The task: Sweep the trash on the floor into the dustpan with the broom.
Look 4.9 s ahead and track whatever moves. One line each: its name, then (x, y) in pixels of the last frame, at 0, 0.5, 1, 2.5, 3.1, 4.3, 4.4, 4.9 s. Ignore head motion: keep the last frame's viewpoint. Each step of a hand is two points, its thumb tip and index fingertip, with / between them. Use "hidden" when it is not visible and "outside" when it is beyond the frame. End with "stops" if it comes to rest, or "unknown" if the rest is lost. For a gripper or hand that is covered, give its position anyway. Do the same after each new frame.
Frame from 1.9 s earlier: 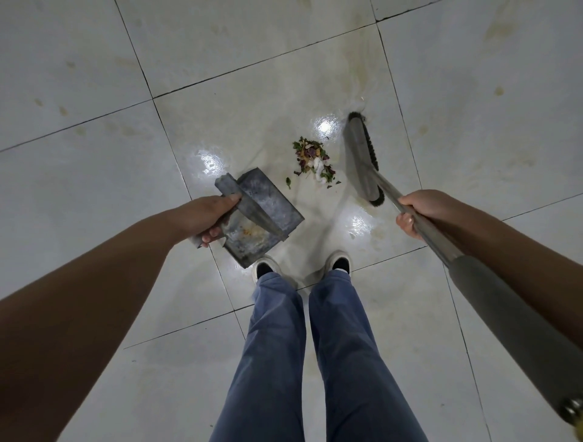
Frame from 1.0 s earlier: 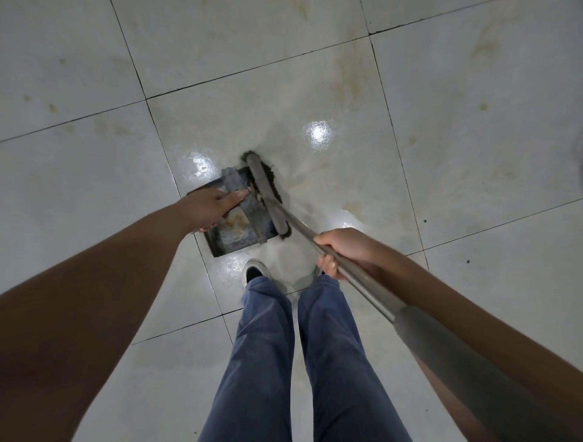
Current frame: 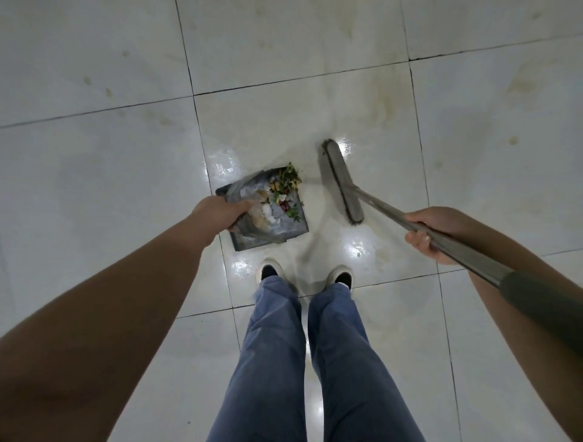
gray broom with metal handle: (392, 212) (381, 217) (368, 215) (370, 217) (381, 211) (372, 198) (377, 193) (361, 195)
gray metal dustpan: (264, 209) (256, 180) (228, 176) (235, 174) (237, 214) (253, 264) (252, 264) (242, 263)
pile of vegetable and paper scraps: (281, 193) (257, 157) (217, 167) (224, 178) (224, 219) (239, 253) (238, 255) (233, 254)
left hand: (254, 200)/(240, 215) (186, 223)/(187, 242) (175, 276)/(185, 285) (186, 236)/(195, 255) (169, 250)/(179, 275) (239, 254)/(233, 274) (234, 250)/(228, 270) (229, 276)/(222, 300)
right hand: (402, 218)/(407, 226) (389, 215)/(391, 225) (380, 215)/(382, 223) (381, 218)/(382, 225) (391, 216)/(395, 225) (384, 204)/(390, 213) (383, 197)/(389, 205) (371, 198)/(374, 205)

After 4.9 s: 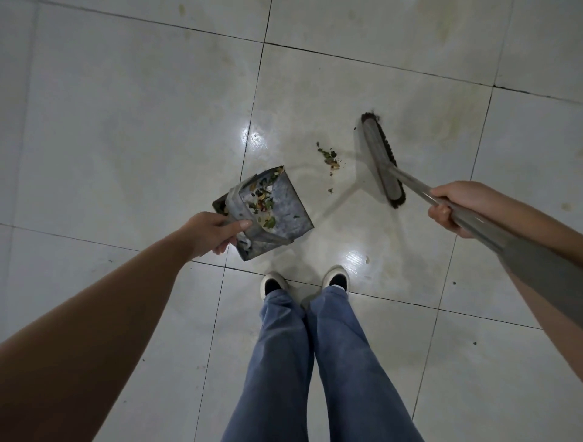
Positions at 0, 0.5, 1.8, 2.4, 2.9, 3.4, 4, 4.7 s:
gray broom with metal handle: (419, 188) (353, 241) (354, 241) (297, 266) (359, 249) (359, 217) (357, 322) (362, 278)
gray metal dustpan: (267, 213) (267, 214) (235, 245) (224, 258) (224, 272) (276, 323) (282, 346) (294, 366)
pile of vegetable and paper scraps: (261, 200) (259, 197) (225, 230) (223, 266) (211, 257) (255, 319) (294, 359) (313, 382)
left hand: (249, 221)/(234, 243) (257, 205)/(243, 227) (221, 245)/(211, 269) (223, 246)/(214, 273) (224, 271)/(216, 300) (261, 328)/(267, 356) (273, 339)/(283, 360) (289, 359)/(300, 385)
right hand: (428, 194)/(430, 202) (359, 256)/(359, 256) (372, 240)/(359, 240) (305, 277)/(297, 276) (385, 252)/(369, 249) (367, 221)/(371, 228) (384, 328)/(381, 340) (381, 282)/(380, 285)

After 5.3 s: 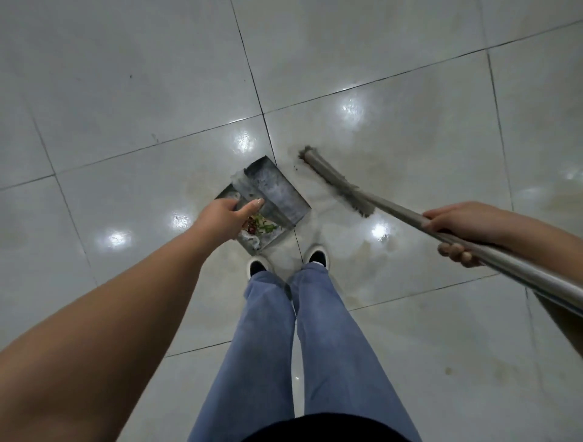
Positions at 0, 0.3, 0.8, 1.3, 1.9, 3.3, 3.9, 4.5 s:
gray broom with metal handle: (405, 215) (370, 201) (378, 244) (327, 252) (329, 247) outside outside outside
gray metal dustpan: (266, 205) (269, 218) (256, 223) (248, 240) (247, 241) outside outside outside
pile of vegetable and paper scraps: (259, 227) (260, 234) (256, 243) (241, 255) (238, 259) outside outside outside
left hand: (262, 198)/(242, 224) (258, 200)/(247, 224) (260, 219)/(240, 243) (243, 216)/(232, 242) (236, 226)/(230, 245) outside outside outside
right hand: (423, 227)/(408, 218) (381, 218)/(374, 222) (396, 251)/(385, 241) (340, 258)/(336, 255) (333, 259)/(333, 254) outside outside outside

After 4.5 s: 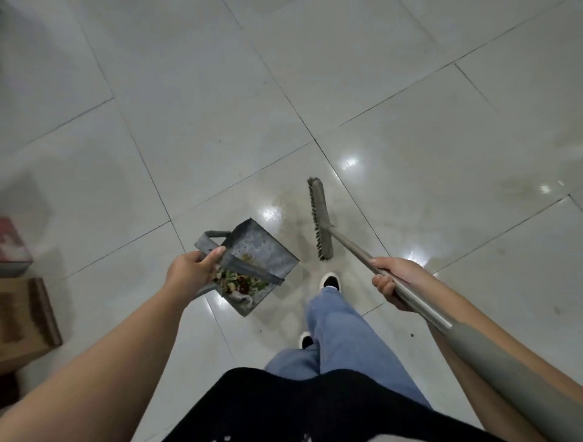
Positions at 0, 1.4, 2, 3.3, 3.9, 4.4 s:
gray broom with metal handle: (363, 256) (303, 189) (421, 227) (446, 240) (424, 223) (399, 218)
gray metal dustpan: (251, 266) (195, 169) (314, 182) (362, 185) (353, 185) (333, 189)
pile of vegetable and paper scraps: (240, 284) (188, 170) (306, 181) (353, 185) (339, 191) (323, 192)
left hand: (222, 243)/(214, 268) (186, 165)/(178, 181) (310, 182)/(292, 187) (380, 165)/(362, 171) (351, 169)/(335, 177) (347, 167)/(330, 176)
right hand: (366, 262)/(376, 273) (310, 192)/(304, 194) (426, 232)/(423, 231) (441, 247)/(446, 244) (431, 225)/(425, 221) (399, 224)/(396, 223)

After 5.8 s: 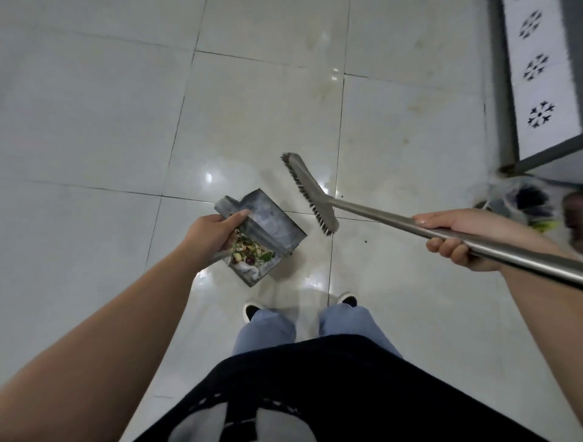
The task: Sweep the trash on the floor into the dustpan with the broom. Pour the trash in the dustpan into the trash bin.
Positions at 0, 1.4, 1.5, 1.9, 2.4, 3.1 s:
gray broom with metal handle: (396, 221) outside outside outside outside outside
gray metal dustpan: (261, 237) outside outside outside outside outside
pile of vegetable and paper scraps: (250, 253) outside outside outside outside outside
left hand: (248, 209)/(238, 231) outside outside outside outside outside
right hand: (413, 223)/(410, 224) outside outside outside outside outside

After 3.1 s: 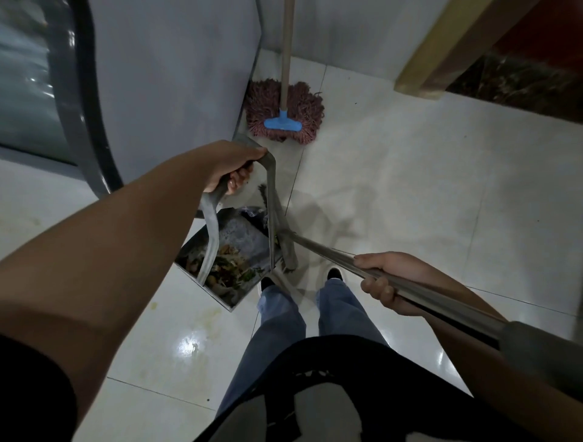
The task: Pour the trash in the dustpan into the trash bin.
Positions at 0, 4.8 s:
gray broom with metal handle: (344, 262) (355, 284)
right hand: (351, 263)/(358, 270) (367, 293)/(356, 295)

